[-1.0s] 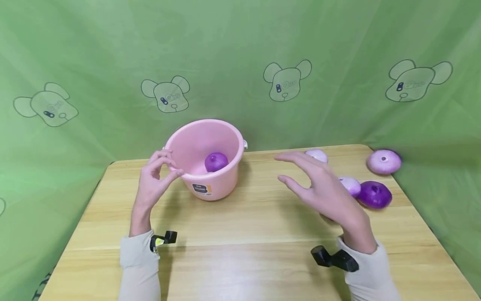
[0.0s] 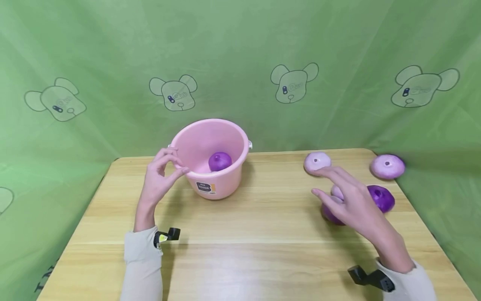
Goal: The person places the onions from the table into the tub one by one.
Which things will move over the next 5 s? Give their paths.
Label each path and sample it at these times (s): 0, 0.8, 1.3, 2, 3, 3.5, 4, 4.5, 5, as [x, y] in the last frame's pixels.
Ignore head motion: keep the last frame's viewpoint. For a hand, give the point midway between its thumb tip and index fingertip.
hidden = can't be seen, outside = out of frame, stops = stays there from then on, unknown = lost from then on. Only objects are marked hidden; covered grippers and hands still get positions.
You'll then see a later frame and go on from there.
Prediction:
pale purple onion: [333, 212] [333, 212] [330, 208] [330, 212] [321, 199] [318, 189] [316, 184] [311, 175] [307, 169]
right hand: [325, 182] [327, 196] [328, 206] [327, 212] [319, 201] [315, 188] [313, 182] [310, 174] [305, 166]

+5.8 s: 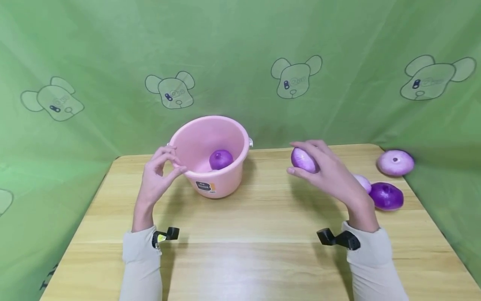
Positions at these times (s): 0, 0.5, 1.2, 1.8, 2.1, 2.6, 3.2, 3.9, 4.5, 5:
pale purple onion: [304, 160] [301, 155] [297, 153] [283, 151] [279, 151] [274, 156] [270, 160] [257, 155] [248, 149] [241, 149]
right hand: [300, 157] [296, 155] [295, 148] [283, 146] [279, 147] [275, 152] [271, 156] [258, 153] [250, 148] [242, 147]

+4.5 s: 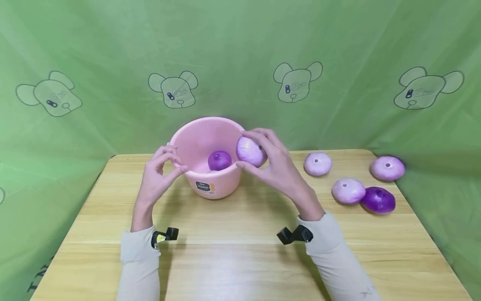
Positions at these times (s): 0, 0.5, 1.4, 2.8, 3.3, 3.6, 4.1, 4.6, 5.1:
pale purple onion: [251, 150] [244, 150] [233, 148] [223, 154] [207, 172] stops
right hand: [253, 149] [245, 149] [235, 144] [227, 152] [228, 151] [231, 153] [237, 156] [253, 159] [267, 161]

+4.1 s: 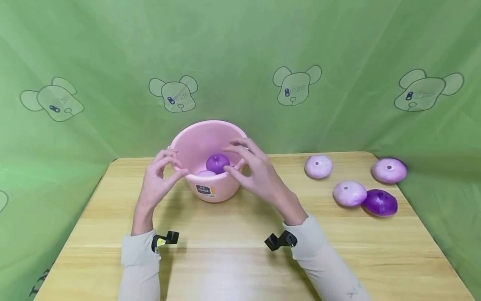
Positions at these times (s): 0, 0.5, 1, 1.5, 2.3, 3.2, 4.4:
right hand: [237, 158] [252, 161] [266, 163] [292, 156] [325, 154] [339, 163] [341, 172]

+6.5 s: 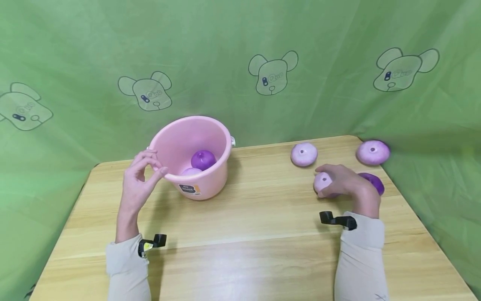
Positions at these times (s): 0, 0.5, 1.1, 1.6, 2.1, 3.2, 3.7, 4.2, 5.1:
pale purple onion: [328, 184] [326, 184] [325, 175] [323, 166] [319, 159] [310, 151] [300, 151] [292, 149] [271, 140]
right hand: [327, 182] [325, 183] [326, 174] [325, 164] [322, 155] [314, 147] [304, 148] [296, 145] [278, 138]

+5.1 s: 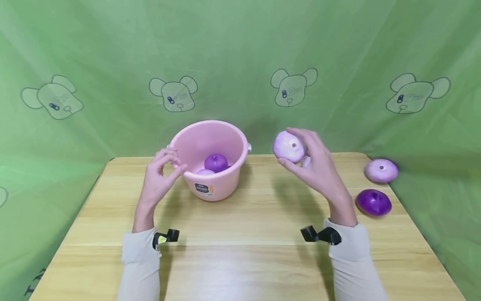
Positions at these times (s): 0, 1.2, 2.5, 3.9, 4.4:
pale purple onion: [289, 147] [254, 135] [242, 135] [198, 165] [198, 165]
right hand: [295, 146] [262, 135] [251, 134] [243, 148] [256, 150]

